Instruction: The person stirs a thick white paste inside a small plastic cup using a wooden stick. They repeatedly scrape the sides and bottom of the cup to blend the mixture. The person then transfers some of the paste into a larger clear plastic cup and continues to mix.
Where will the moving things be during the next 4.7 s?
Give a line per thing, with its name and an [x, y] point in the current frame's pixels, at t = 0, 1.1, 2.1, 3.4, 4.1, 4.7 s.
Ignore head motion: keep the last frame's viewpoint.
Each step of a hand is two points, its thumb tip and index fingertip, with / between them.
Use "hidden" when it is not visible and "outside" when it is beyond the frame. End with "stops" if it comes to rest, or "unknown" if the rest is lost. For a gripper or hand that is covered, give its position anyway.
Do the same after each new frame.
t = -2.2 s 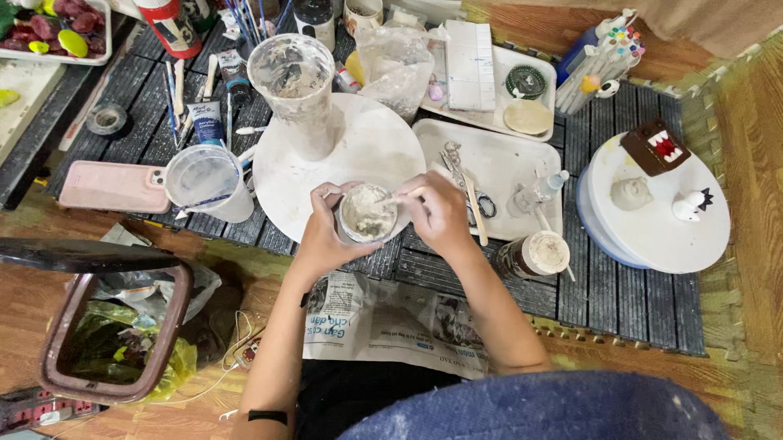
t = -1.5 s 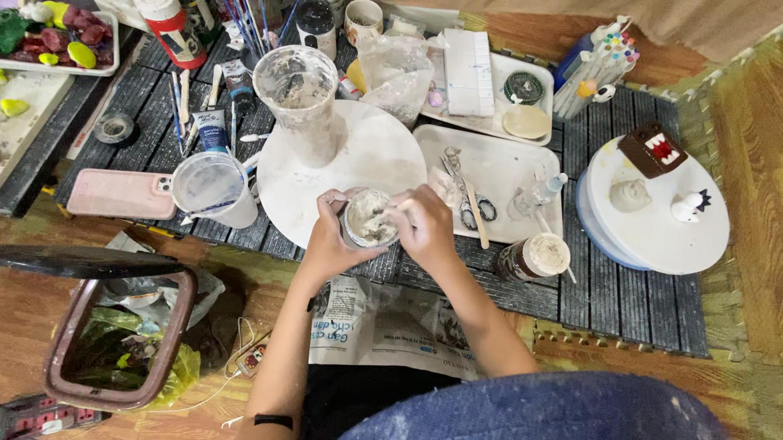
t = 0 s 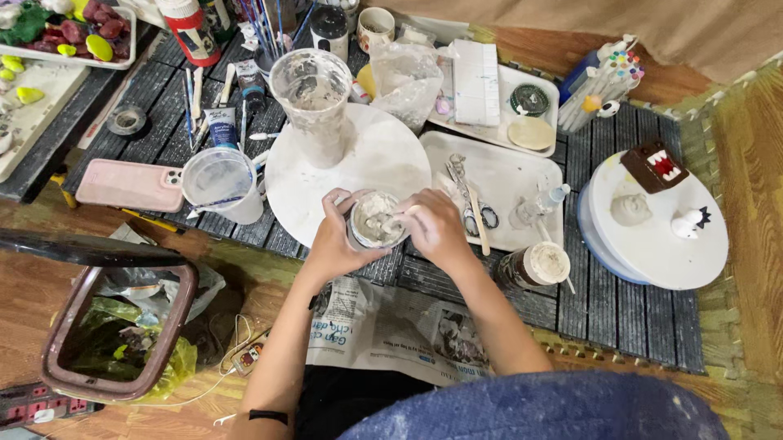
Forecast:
wooden stick: [396, 219] [395, 225] [411, 216] [425, 195] [432, 210] [426, 200]
right hand: [399, 216]/[406, 219] [409, 236]/[410, 243] [416, 209]/[413, 212] [424, 174]/[422, 190] [450, 190]/[445, 200] [450, 181]/[436, 192]

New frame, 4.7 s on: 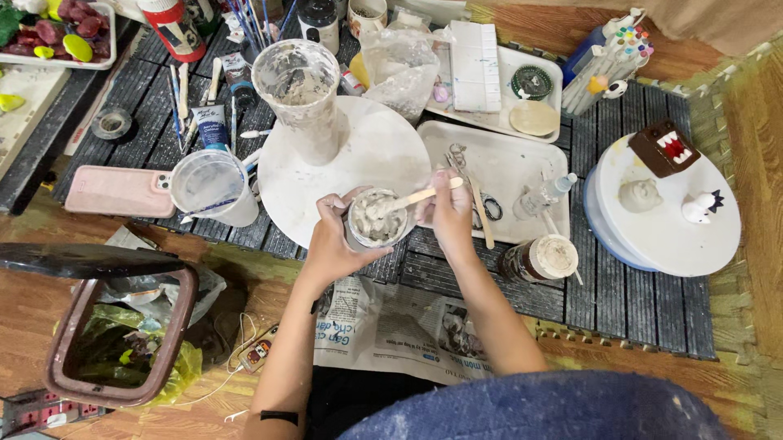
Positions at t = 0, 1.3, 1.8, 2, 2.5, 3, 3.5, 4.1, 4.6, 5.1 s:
small plastic cup of white paste: [377, 219] [373, 218] [351, 204] stops
wooden stick: [416, 197] [391, 209] [355, 209] [355, 209] [328, 197] [336, 187] [329, 196] [325, 204] stops
wooden stick: [483, 216] [483, 216] [474, 196] [471, 203] [465, 214] [377, 199] [383, 191] [364, 196] [369, 191] [368, 189]
left hand: [391, 247]/[344, 202] [388, 246]/[341, 201] [379, 226]/[316, 189] [367, 220]/[333, 176] [319, 189]/[324, 192] [340, 186]/[337, 183] [329, 190]/[326, 191] [322, 198]/[319, 202] [322, 201]/[319, 209] [324, 205]/[321, 212]
right hand: [441, 175]/[428, 187] [396, 199]/[395, 205] [457, 203]/[464, 180] [472, 222]/[479, 199] [505, 212]/[506, 205] [383, 192]/[379, 188] [406, 177]/[401, 173] [381, 179]/[373, 178] stops

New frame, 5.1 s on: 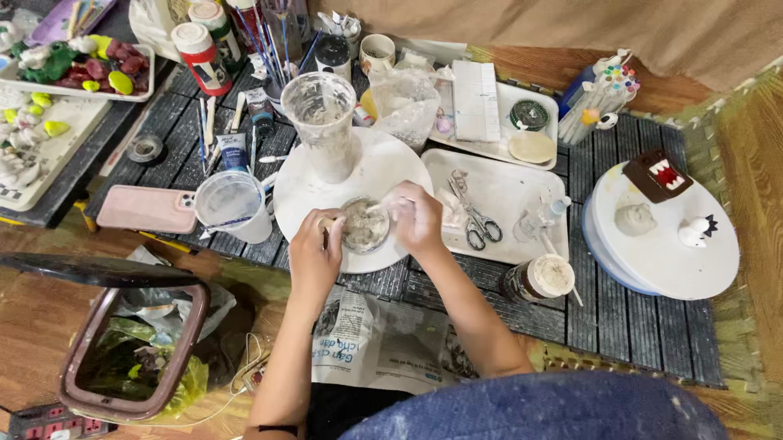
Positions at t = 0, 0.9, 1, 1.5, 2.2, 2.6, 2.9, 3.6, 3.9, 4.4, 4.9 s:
wooden stick: [339, 224] [333, 226] [332, 228] [332, 230] [332, 229] [335, 228] [329, 230] [327, 232] [325, 231] [328, 232] [327, 239]
wooden stick: [380, 207] [369, 207] [371, 208] [374, 207] [365, 204] [366, 205] [371, 206] [364, 204] [362, 214] [376, 208] [373, 201]
left hand: [340, 220]/[338, 226] [334, 223]/[332, 225] [335, 222]/[331, 230] [332, 225]/[329, 232] [332, 225]/[331, 226] [334, 225]/[332, 229] [331, 227]/[330, 232] [329, 228]/[327, 233] [327, 227]/[327, 231] [334, 225]/[333, 231] [323, 234]/[333, 231]
right hand: [393, 200]/[388, 196] [383, 196]/[377, 190] [392, 190]/[385, 186] [398, 192]/[390, 190] [370, 194]/[362, 184] [375, 194]/[370, 185] [385, 198]/[381, 183] [371, 200]/[368, 195] [366, 204]/[359, 201] [383, 206]/[377, 199] [395, 191]/[385, 189]

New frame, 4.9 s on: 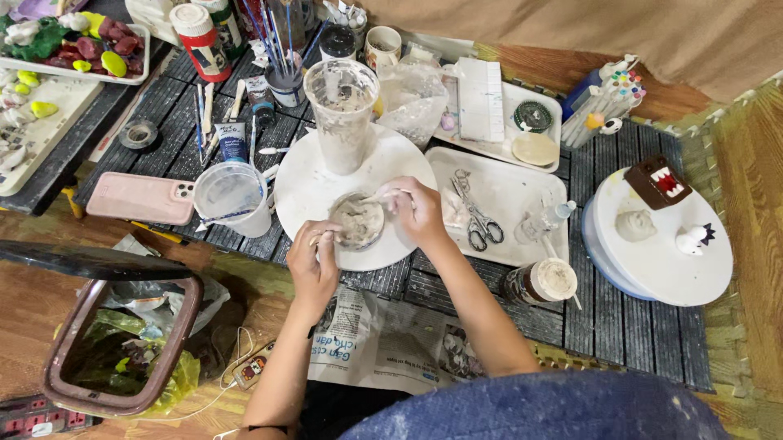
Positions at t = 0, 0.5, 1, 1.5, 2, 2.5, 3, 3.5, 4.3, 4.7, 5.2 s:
small plastic cup of white paste: [357, 221] [366, 230] [359, 231] [387, 225] [406, 218] stops
wooden stick: [330, 236] [343, 229] [345, 230] [362, 219] [394, 199] [375, 200] [372, 204] [377, 200] [375, 198] [373, 199] [364, 203]
wooden stick: [377, 198] [382, 193] [372, 231] [405, 211] [419, 212] [422, 211] [419, 204] [423, 209] [427, 217] [426, 208] [423, 199]
left hand: [325, 231]/[336, 227] [323, 218]/[336, 224] [334, 221]/[341, 222] [356, 211]/[362, 213] [396, 195]/[398, 192] [369, 183]/[375, 189] [360, 187]/[368, 191] [370, 182]/[375, 187] [368, 184]/[373, 189] [365, 184]/[371, 191] [355, 185]/[363, 193]
right hand: [399, 188]/[389, 186] [396, 162]/[387, 169] [381, 228]/[376, 228] [418, 203]/[411, 200] [430, 202]/[421, 203] [434, 204]/[430, 205] [447, 182]/[436, 183] [434, 193]/[430, 193] [463, 213]/[445, 216] [442, 206]/[436, 206] [453, 173]/[439, 181]

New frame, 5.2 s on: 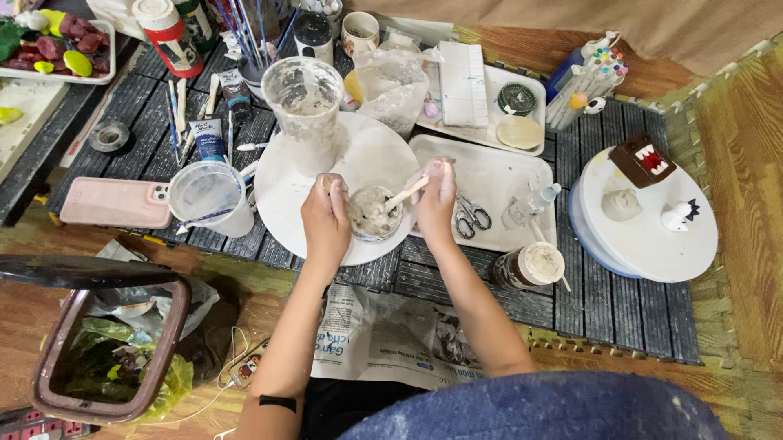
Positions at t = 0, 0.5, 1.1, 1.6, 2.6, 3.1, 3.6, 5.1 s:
wooden stick: [345, 199] [350, 202] [346, 203] [376, 204] [359, 199] [353, 203] stops
wooden stick: [407, 192] [418, 198] [419, 218] [430, 217] [405, 210] [410, 202] [412, 208] [394, 219]
left hand: [334, 181]/[343, 189] [337, 183]/[347, 189] [326, 193]/[338, 200] [373, 200]/[376, 203] [355, 189]/[358, 191] [348, 193]/[353, 196] stops
right hand: [436, 164]/[423, 172] [455, 194]/[444, 189] [446, 214]/[431, 226] [468, 205]/[449, 227] [413, 187]/[406, 213] [418, 178]/[411, 199] [436, 180]/[422, 206] [398, 209]/[395, 233]

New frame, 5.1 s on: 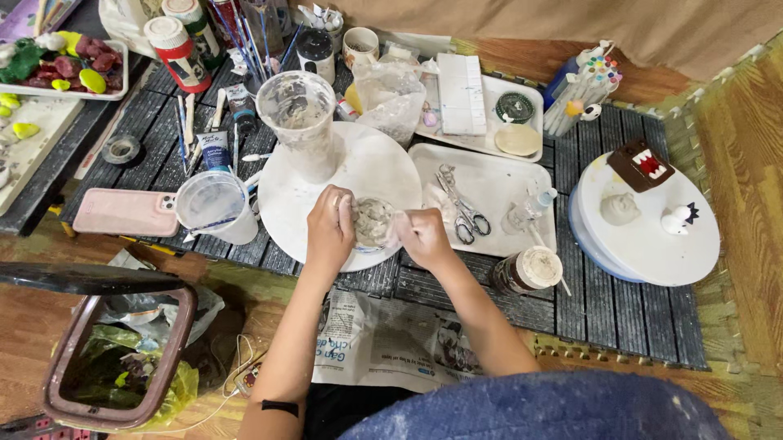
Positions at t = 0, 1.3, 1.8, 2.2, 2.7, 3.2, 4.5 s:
wooden stick: [351, 207] [345, 209] [344, 210] [349, 207] [347, 209] [344, 210] [319, 222]
wooden stick: [394, 225] [399, 219] [401, 224] [409, 221] [409, 214] [407, 225] [399, 237]
left hand: [344, 197]/[350, 201] [335, 194]/[341, 200] [335, 193]/[342, 199] [341, 193]/[346, 199] [340, 194]/[346, 202] [335, 193]/[341, 201] [288, 220]/[303, 230]
right hand: [397, 215]/[395, 238] [427, 191]/[427, 228] [419, 202]/[425, 234] [424, 200]/[422, 229] [425, 192]/[422, 219] [422, 214]/[417, 227] [419, 244]/[418, 240]

